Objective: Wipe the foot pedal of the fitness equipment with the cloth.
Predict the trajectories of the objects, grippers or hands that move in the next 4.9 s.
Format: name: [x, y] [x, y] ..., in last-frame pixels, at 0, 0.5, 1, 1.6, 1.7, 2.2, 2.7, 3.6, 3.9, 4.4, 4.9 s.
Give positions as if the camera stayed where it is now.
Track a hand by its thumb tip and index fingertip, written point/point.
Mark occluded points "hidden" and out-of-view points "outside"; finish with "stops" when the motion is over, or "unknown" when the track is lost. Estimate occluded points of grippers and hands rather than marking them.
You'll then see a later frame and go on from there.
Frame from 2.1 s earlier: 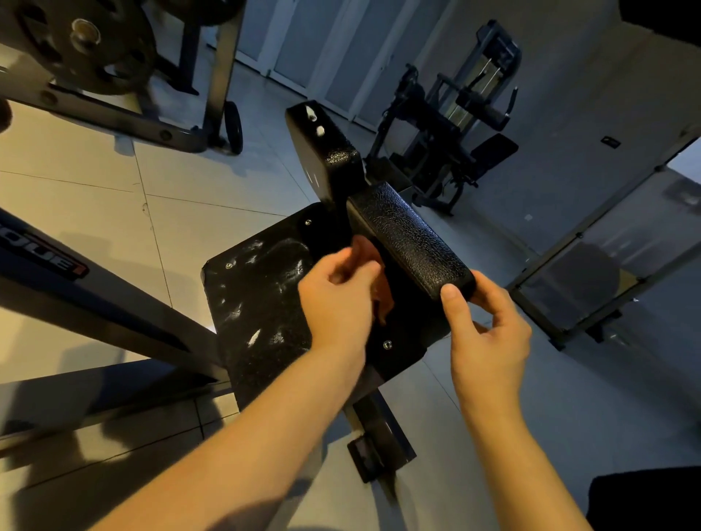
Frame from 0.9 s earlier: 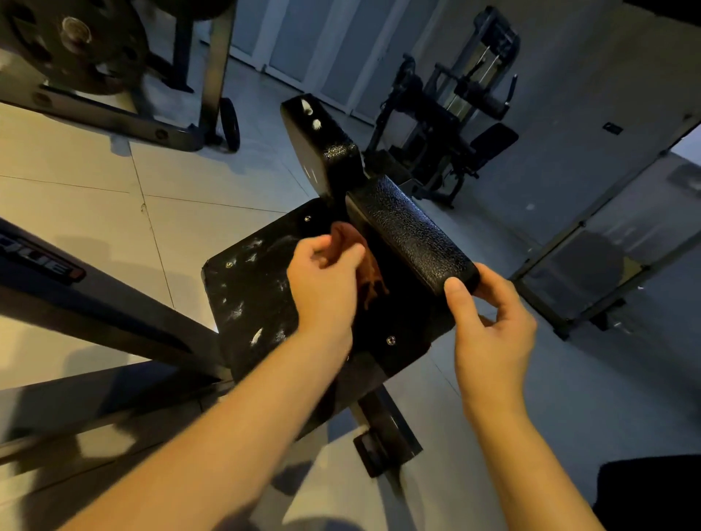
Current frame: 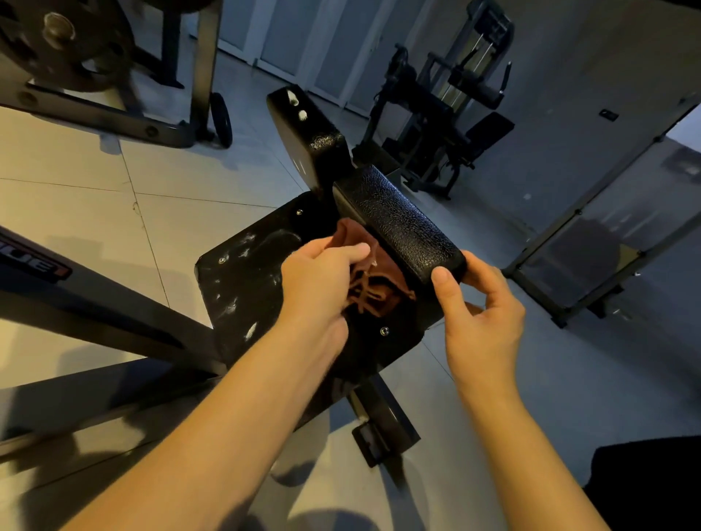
reddish-brown cloth: [370, 270] [334, 217] [324, 201] [310, 183] [320, 175] [322, 191] [321, 225] [361, 255] [358, 277] [390, 317] [360, 281]
left hand: [363, 257]/[358, 241] [322, 207]/[315, 195] [314, 185]/[302, 173] [305, 173]/[299, 156] [322, 185]/[319, 168] [329, 201]/[321, 172] [323, 229]/[304, 199] [361, 222]/[355, 212] [354, 241]/[346, 227] [388, 291]/[384, 275] [361, 261]/[356, 246]

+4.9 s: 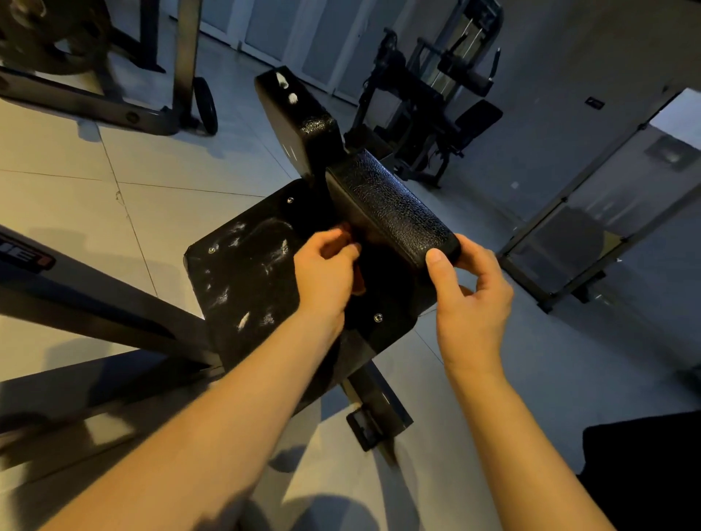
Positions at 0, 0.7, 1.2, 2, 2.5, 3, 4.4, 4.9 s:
reddish-brown cloth: [355, 268] [337, 342] [375, 297] [355, 287] [332, 332] [322, 335] [257, 339] [245, 334]
left hand: [356, 248]/[351, 233] [347, 326]/[332, 309] [377, 279]/[372, 272] [350, 271]/[331, 263] [337, 304]/[332, 297] [318, 317]/[313, 303] [266, 341]/[258, 334] [242, 326]/[238, 310]
right hand: [437, 252]/[446, 235] [365, 344]/[369, 326] [441, 298]/[452, 276] [444, 308]/[455, 276] [440, 318]/[443, 297] [340, 353]/[346, 321] [362, 387]/[367, 337] [359, 386]/[370, 337]

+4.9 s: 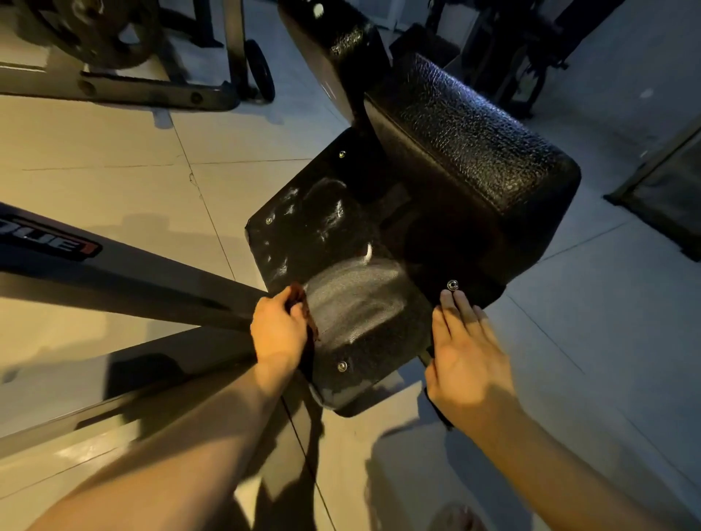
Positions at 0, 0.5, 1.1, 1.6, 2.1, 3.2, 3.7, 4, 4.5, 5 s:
reddish-brown cloth: [303, 307] [344, 266] [367, 281] [398, 317] [426, 301] hidden [400, 295] [297, 308] [300, 321] [320, 332]
left hand: [299, 299]/[294, 281] [342, 263]/[334, 243] [367, 288]/[361, 261] [393, 339]/[402, 299] [421, 309]/[425, 276] [421, 271]/[422, 247] [402, 309]/[402, 281] [295, 313]/[289, 296] [298, 330]/[295, 317] [316, 337]/[322, 321]
right hand: [430, 364]/[442, 308] [442, 352]/[445, 307] [436, 370]/[445, 312] [439, 350]/[434, 310] [447, 341]/[449, 290] [461, 332]/[464, 291] [426, 335]/[461, 290] [425, 345]/[465, 293] [425, 340]/[467, 292] [423, 339]/[464, 288]

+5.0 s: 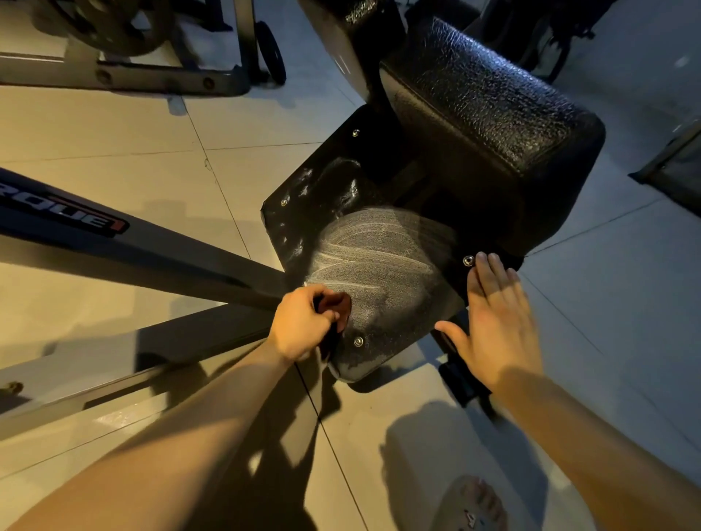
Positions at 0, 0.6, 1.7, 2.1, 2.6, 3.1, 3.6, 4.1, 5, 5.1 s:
reddish-brown cloth: [337, 310] [355, 275] [415, 278] [423, 279] [428, 292] [409, 353] [398, 364] [340, 332] [319, 290] [366, 288]
left hand: [334, 315]/[339, 299] [356, 271]/[349, 258] [413, 289]/[408, 270] [416, 261]/[416, 246] [425, 289]/[423, 251] [398, 357]/[398, 330] [387, 362]/[388, 337] [327, 324]/[328, 310] [323, 291]/[315, 282] [373, 290]/[363, 275]
right hand: [439, 316]/[481, 265] [438, 314]/[479, 267] [440, 316]/[479, 266] [437, 317]/[477, 264] [439, 317]/[478, 262] [467, 324]/[478, 268] [465, 323]/[476, 269] [455, 316]/[477, 265] [451, 316]/[475, 264] [449, 316]/[475, 264]

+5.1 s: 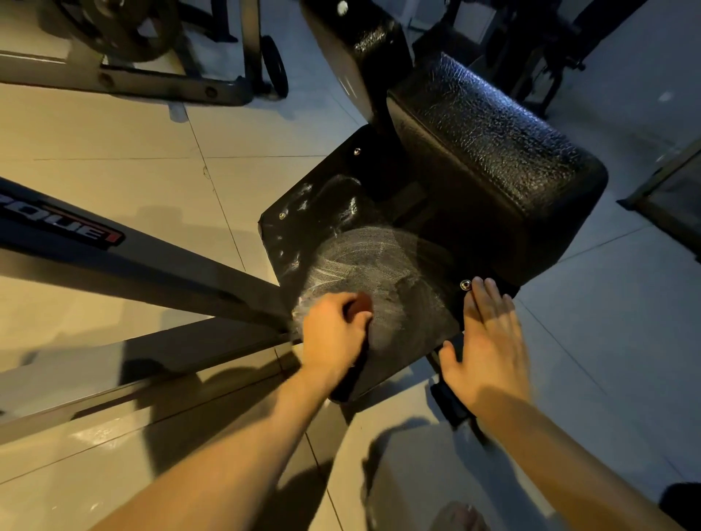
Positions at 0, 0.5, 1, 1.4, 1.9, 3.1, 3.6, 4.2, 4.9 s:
reddish-brown cloth: [361, 307] [382, 297] [357, 279] [357, 275] [330, 280] [365, 262] [323, 294] [324, 296] hidden
left hand: [369, 309]/[359, 293] [388, 280]/[380, 265] [354, 260]/[356, 253] [354, 261]/[350, 252] [322, 268]/[321, 265] [362, 252]/[358, 247] [318, 284]/[307, 277] [326, 301]/[321, 292] [426, 273]/[426, 254]
right hand: [444, 338]/[470, 288] [443, 335]/[469, 289] [449, 334]/[470, 290] [448, 333]/[470, 290] [450, 335]/[472, 290] [419, 345]/[468, 291] stops

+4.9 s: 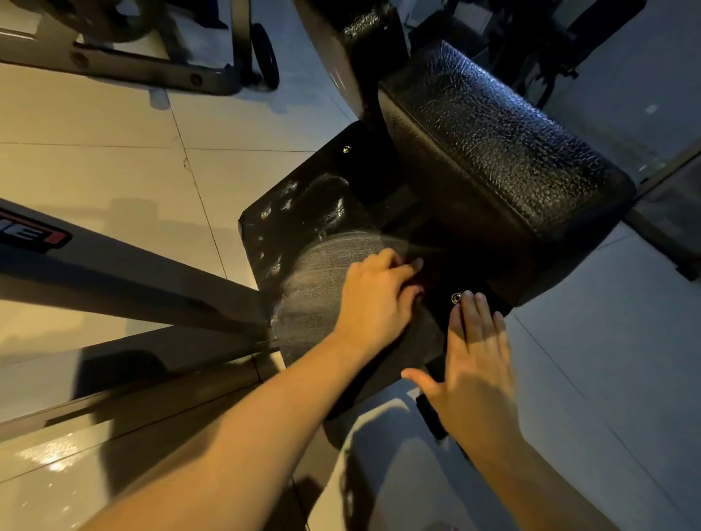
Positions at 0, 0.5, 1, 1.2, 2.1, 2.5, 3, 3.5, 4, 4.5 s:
reddish-brown cloth: hidden hidden [394, 264] [373, 240] [306, 294] [310, 298] [294, 310] [292, 289] [334, 267] [377, 247]
left hand: [416, 284]/[416, 263] [430, 265]/[433, 240] [398, 247]/[398, 225] [378, 247]/[370, 228] [298, 285]/[290, 274] [307, 294]/[306, 276] [289, 304]/[284, 291] [287, 283]/[285, 276] [329, 259]/[317, 245] [376, 246]/[370, 228]

